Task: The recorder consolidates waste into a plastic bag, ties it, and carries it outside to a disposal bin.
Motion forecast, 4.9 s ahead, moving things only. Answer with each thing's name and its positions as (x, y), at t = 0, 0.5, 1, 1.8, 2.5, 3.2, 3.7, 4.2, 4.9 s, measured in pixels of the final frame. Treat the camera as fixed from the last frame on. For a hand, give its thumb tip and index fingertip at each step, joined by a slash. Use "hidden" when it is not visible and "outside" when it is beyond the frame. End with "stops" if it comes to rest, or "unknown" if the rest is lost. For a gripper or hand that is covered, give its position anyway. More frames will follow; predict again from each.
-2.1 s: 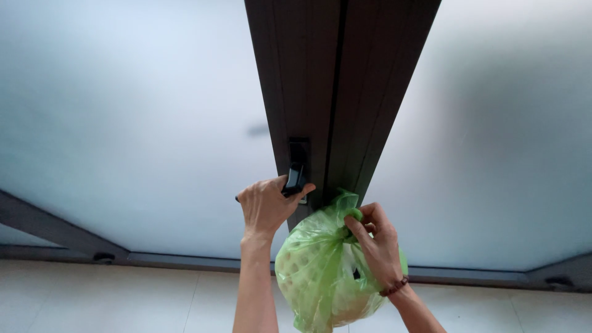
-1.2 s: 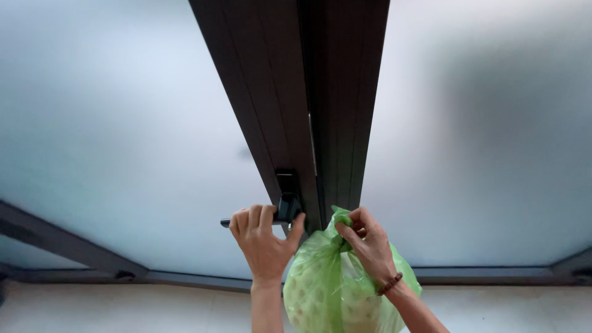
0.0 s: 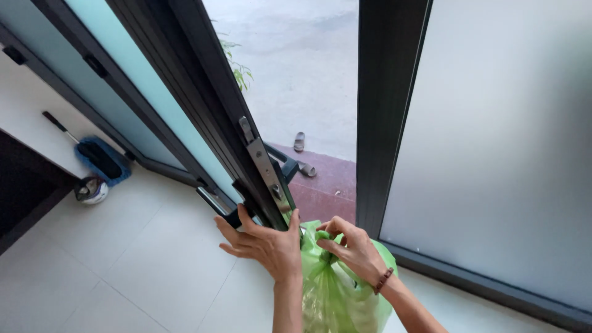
green plastic trash bag: (339, 287) outside outside (292, 200) (248, 117) (239, 67) (222, 44) (223, 40) (242, 17)
dark-framed frosted glass door: (180, 130) (149, 196) (112, 236) (95, 212) (95, 212) (95, 212) (95, 212) hidden hidden
left hand: (299, 211)/(240, 209) (247, 261)/(185, 276) (202, 320)/outside (286, 197)/(280, 191) (251, 108)/(246, 100) (237, 58)/(236, 60) (221, 32)/(220, 33) (222, 26)/(222, 23) (239, 9)/(238, 8)
right hand: (321, 241)/(332, 238) (311, 301)/(319, 296) (317, 294)/(325, 290) (277, 188)/(282, 187) (255, 108)/(254, 103) (239, 65)/(242, 63) (227, 45)/(231, 44) (228, 37)/(231, 36) (244, 15)/(245, 13)

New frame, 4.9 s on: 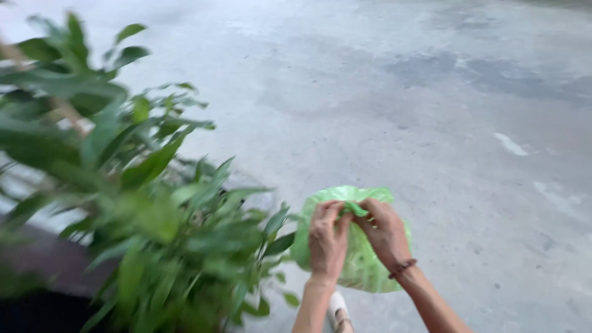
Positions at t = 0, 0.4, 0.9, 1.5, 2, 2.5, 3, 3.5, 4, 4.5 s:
green plastic trash bag: (353, 240) (317, 125) (279, 51) (217, 10) outside outside outside outside outside outside
left hand: (347, 212)/(343, 204) (320, 115)/(311, 97) (276, 49)/(268, 45) (217, 7)/(211, 5) outside outside outside outside outside outside
right hand: (355, 218)/(359, 208) (319, 116)/(322, 110) (274, 41)/(274, 38) (220, 10)/(217, 5) outside outside outside outside outside outside

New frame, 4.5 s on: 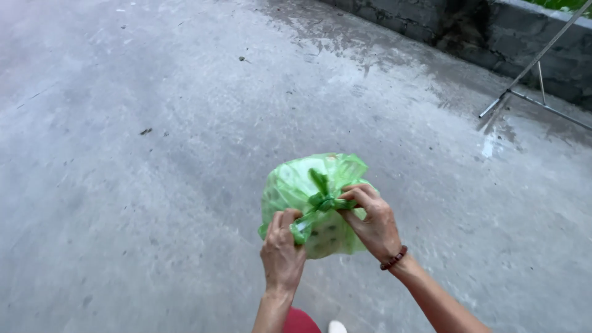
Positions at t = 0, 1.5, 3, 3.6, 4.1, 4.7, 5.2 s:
green plastic trash bag: (316, 205) outside outside outside outside outside outside
left hand: (300, 236)/(299, 215) outside outside outside outside outside outside
right hand: (340, 208)/(342, 197) outside outside outside outside outside outside

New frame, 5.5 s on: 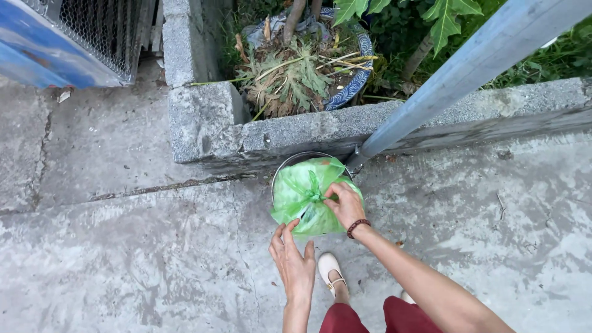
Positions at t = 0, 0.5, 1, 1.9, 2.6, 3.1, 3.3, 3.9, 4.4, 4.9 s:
left hand: (311, 245)/(294, 221) (320, 241)/(306, 215) (405, 264)/(404, 234) outside outside outside outside outside unknown
right hand: (326, 202)/(329, 196) (339, 209)/(340, 205) (437, 271)/(438, 266) outside outside outside outside outside unknown

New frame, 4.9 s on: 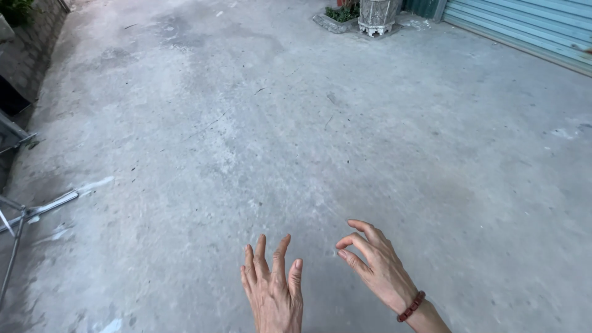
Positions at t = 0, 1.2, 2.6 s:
left hand: (298, 259)/(284, 236) (307, 20)/(302, 19) outside
right hand: (342, 252)/(343, 249) (321, 24)/(323, 28) outside

